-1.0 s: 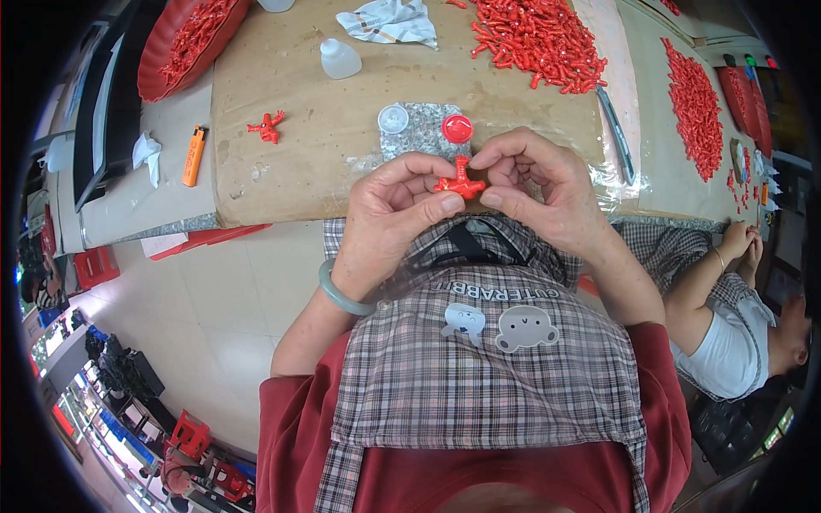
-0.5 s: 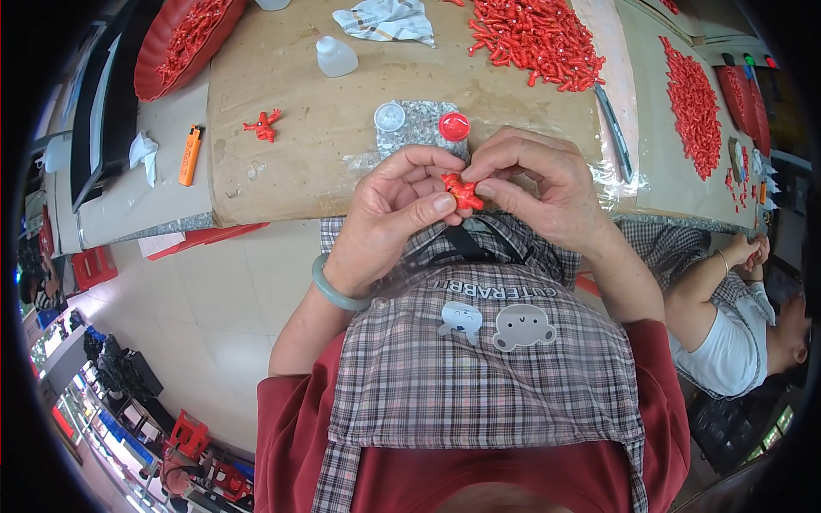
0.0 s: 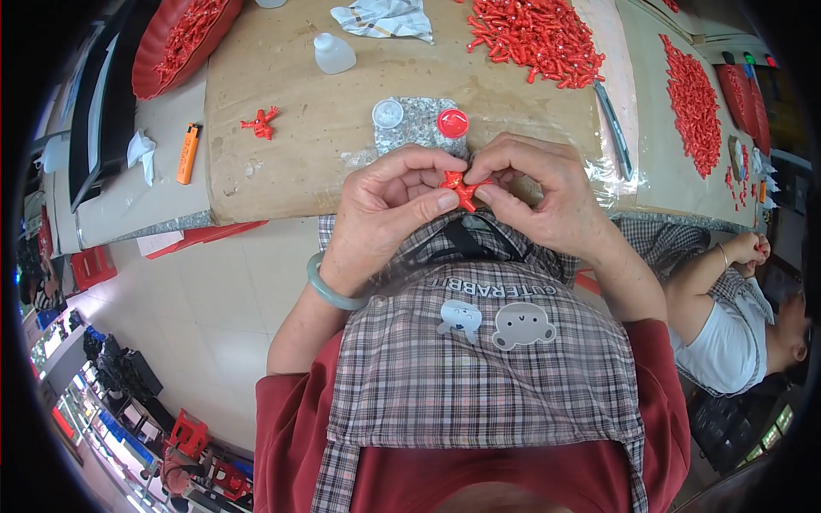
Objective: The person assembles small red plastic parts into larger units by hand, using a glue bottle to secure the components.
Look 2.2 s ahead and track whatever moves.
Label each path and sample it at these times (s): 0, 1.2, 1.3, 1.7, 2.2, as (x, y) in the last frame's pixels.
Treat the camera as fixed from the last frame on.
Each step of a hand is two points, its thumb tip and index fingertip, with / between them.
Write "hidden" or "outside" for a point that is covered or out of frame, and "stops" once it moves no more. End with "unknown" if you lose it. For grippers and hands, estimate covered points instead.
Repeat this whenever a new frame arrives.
left hand: (455, 197)/(461, 158) (449, 205)/(457, 175) (450, 204)/(454, 178) stops
right hand: (481, 189)/(478, 175) (475, 206)/(476, 197) (472, 203)/(477, 194) stops

